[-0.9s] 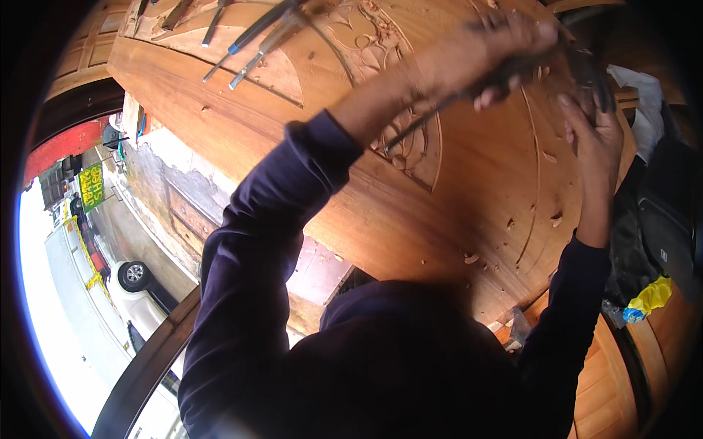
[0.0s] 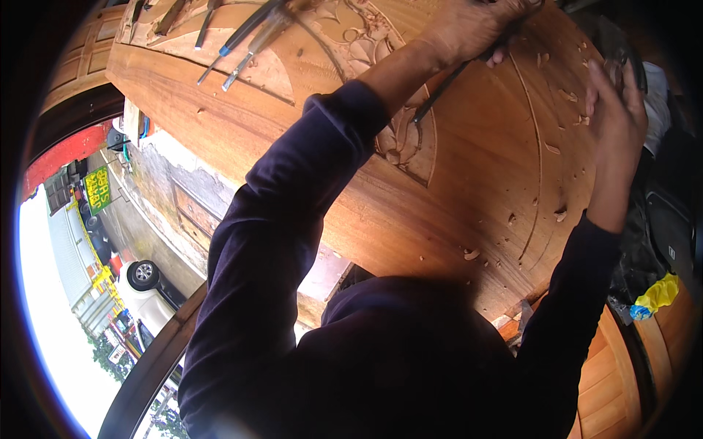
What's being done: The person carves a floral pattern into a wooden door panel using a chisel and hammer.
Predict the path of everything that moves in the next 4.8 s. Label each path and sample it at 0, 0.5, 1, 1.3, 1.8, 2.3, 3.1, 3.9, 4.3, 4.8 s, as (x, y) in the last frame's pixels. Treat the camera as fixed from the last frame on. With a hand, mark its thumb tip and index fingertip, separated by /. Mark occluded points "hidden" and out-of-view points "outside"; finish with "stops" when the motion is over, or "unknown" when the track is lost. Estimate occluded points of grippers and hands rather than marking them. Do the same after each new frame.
long wood-handled carving chisel: (468, 59) (445, 60) (420, 64) (411, 66) (423, 69) (435, 77) (478, 107) (491, 61) (312, 236) (335, 285)
claw hammer: (618, 60) outside hidden hidden hidden outside (591, 65) (570, 226) (492, 250) (462, 347)
left hand: outside/(522, 13) outside outside outside outside outside/(475, 6) (556, 71)/(542, 82) (544, 114)/(529, 88) (382, 218)/(399, 196) (374, 268)/(373, 243)
right hand: (592, 62)/(597, 53) (548, 8)/outside outside outside outside outside (574, 84)/(579, 63) (550, 219)/(569, 200) (487, 267)/(501, 250) (467, 348)/(516, 319)

